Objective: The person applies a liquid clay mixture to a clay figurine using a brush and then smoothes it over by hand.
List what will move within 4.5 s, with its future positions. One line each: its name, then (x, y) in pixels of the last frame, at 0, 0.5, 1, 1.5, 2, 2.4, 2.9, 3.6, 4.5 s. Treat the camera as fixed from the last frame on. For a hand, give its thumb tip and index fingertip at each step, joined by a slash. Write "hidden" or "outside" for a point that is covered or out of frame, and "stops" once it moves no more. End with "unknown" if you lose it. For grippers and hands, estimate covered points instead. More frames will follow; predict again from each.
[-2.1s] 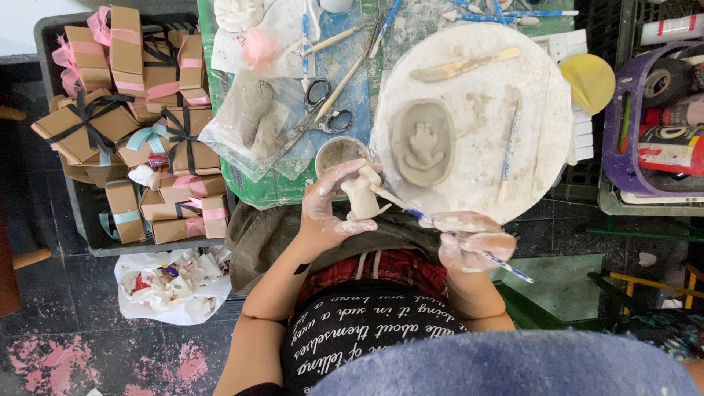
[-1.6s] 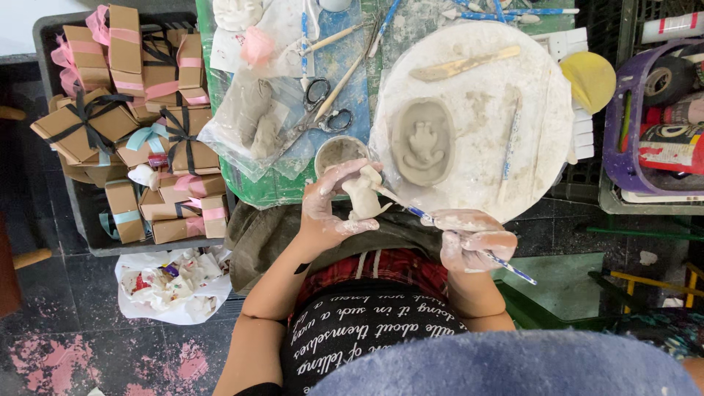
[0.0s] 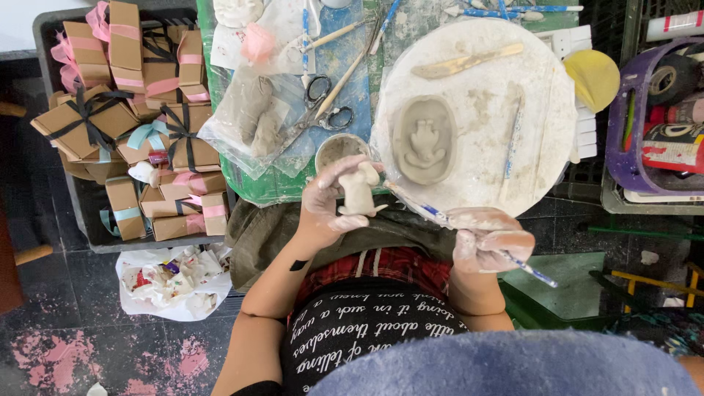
small clay animal figurine: (359, 190) (347, 185) (348, 185) (349, 187) (356, 196) (358, 197) (362, 200) (363, 203) (341, 195)
blue clay-stained paintbrush: (470, 234) (439, 225) (442, 221) (459, 201) (473, 196) (481, 195) (478, 197) (475, 194) (457, 254)
left hand: (370, 225)/(363, 156) (342, 210)/(357, 151) (347, 213)/(356, 152) (348, 216)/(358, 153) (367, 236)/(364, 166) (365, 235)/(363, 165) (367, 238)/(372, 167) (365, 246)/(377, 172) (354, 234)/(336, 167)
right hand: (461, 235)/(485, 240) (438, 223)/(464, 221) (447, 219)/(463, 210) (469, 197)/(487, 193) (482, 186)/(496, 181) (490, 184)/(499, 181) (489, 190)/(501, 180) (489, 185)/(495, 177) (452, 250)/(471, 249)

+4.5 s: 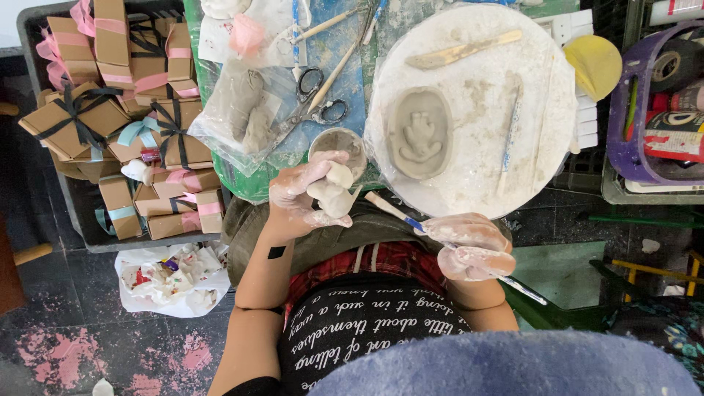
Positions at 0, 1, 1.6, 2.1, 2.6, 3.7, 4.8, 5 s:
small clay animal figurine: (334, 191) (280, 152) (275, 155) (308, 163) (325, 176) (345, 194) (353, 195) (353, 199)
blue clay-stained paintbrush: (454, 249) (412, 174) (381, 172) (447, 193) (443, 190) (463, 188) (465, 174) (445, 138)
left hand: (349, 230)/(329, 162) (304, 169)/(264, 123) (298, 178)/(256, 129) (329, 184)/(289, 134) (344, 202)/(315, 143) (339, 209)/(346, 189) (336, 208)/(353, 200) (333, 209)/(358, 202)
right hand: (449, 245)/(468, 243) (395, 171)/(399, 165) (366, 167)/(369, 164) (450, 188)/(459, 184) (443, 192)/(451, 180) (452, 181)/(461, 174) (434, 166)/(444, 160) (413, 150)/(418, 147)

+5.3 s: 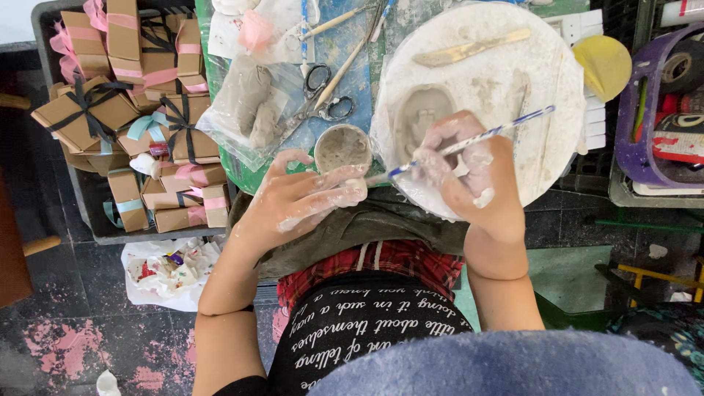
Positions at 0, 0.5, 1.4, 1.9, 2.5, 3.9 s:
small clay animal figurine: (354, 189) (293, 168) (334, 178) (351, 195) (339, 195) (329, 190)
blue clay-stained paintbrush: (460, 145) (425, 201) (458, 202) (467, 188) (477, 211) (430, 238)
left hand: (336, 203)/(351, 193) (312, 182)/(284, 149) (339, 186)/(333, 177) (340, 208)/(348, 199) (348, 218)/(337, 169) (336, 191)/(312, 194)
right hand: (426, 150)/(428, 146) (402, 193)/(412, 187) (457, 197)/(450, 191) (448, 183)/(442, 183) (471, 207)/(460, 200) (422, 236)/(428, 226)

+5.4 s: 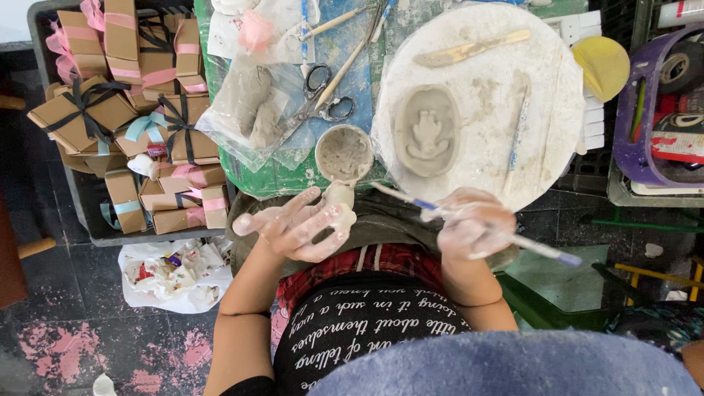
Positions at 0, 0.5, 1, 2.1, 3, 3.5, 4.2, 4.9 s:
small clay animal figurine: (339, 205) (341, 176) (344, 174) (351, 189) (351, 182) (353, 181) (348, 176) (333, 174)
blue clay-stained paintbrush: (473, 222) (451, 194) (456, 203) (464, 136) (466, 121) (477, 146) (489, 174) (459, 234)
left hand: (341, 259)/(338, 213) (349, 206)/(336, 142) (361, 205)/(334, 143) (343, 187)/(342, 201) (347, 182)/(351, 185) (342, 183)/(348, 183) (341, 176)/(338, 170) (350, 186)/(312, 155)
right hand: (469, 212)/(460, 218) (455, 191)/(454, 184) (452, 199)/(452, 187) (428, 139)/(422, 154) (429, 127)/(423, 144) (432, 145)/(426, 156) (451, 172)/(449, 176) (443, 217)/(439, 221)

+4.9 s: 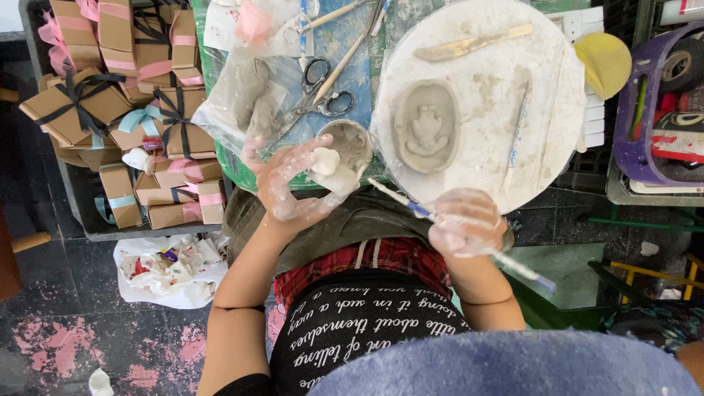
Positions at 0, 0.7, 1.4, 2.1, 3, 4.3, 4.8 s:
small clay animal figurine: (332, 172) (340, 195) (346, 197) (340, 178) (359, 176) (362, 177) (351, 179)
blue clay-stained paintbrush: (459, 233) (465, 174) (458, 160) (470, 164) (448, 240) (490, 219) (508, 189)
left hand: (350, 184)/(311, 152) (342, 191)/(329, 209) (344, 186)/(338, 204) (363, 202)/(328, 148) (372, 194)/(349, 161) (373, 186)/(356, 164) (369, 202)/(342, 154)
right hand: (443, 215)/(438, 219) (477, 172)/(463, 170) (465, 155)/(444, 161) (472, 165)/(470, 158) (417, 224)/(435, 213) (454, 206)/(461, 191) (484, 179)/(495, 170)

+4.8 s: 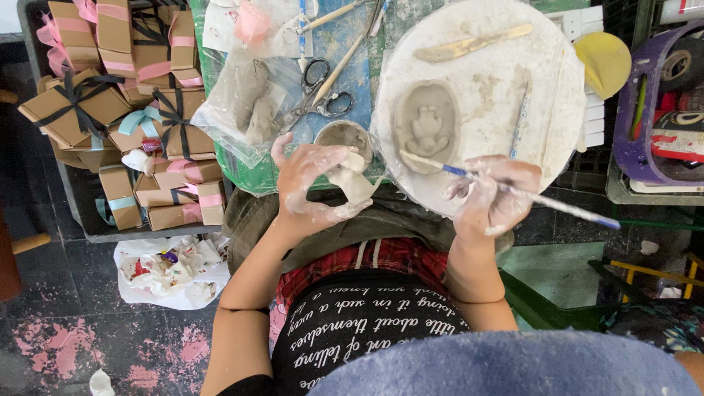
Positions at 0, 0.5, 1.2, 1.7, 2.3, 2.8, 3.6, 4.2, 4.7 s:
small clay animal figurine: (351, 178) (323, 171) (281, 165) (320, 175) (338, 180) (340, 179) stops
blue clay-stained paintbrush: (508, 189) (395, 187) (380, 178) (438, 204) (452, 217) (460, 214) (463, 217) stops
left hand: (369, 202)/(342, 153) (341, 194)/(308, 144) (307, 182)/(259, 139) (342, 192)/(310, 152) (348, 197)/(332, 157) (349, 198)/(340, 163) (349, 201)/(342, 164) stops
right hand: (485, 179)/(495, 170) (372, 176)/(382, 169) (361, 170)/(365, 162) (418, 197)/(418, 189) (424, 199)/(420, 199) (425, 197)/(426, 194) (429, 202)/(429, 200) (429, 206)/(430, 201) (436, 206)/(436, 201)

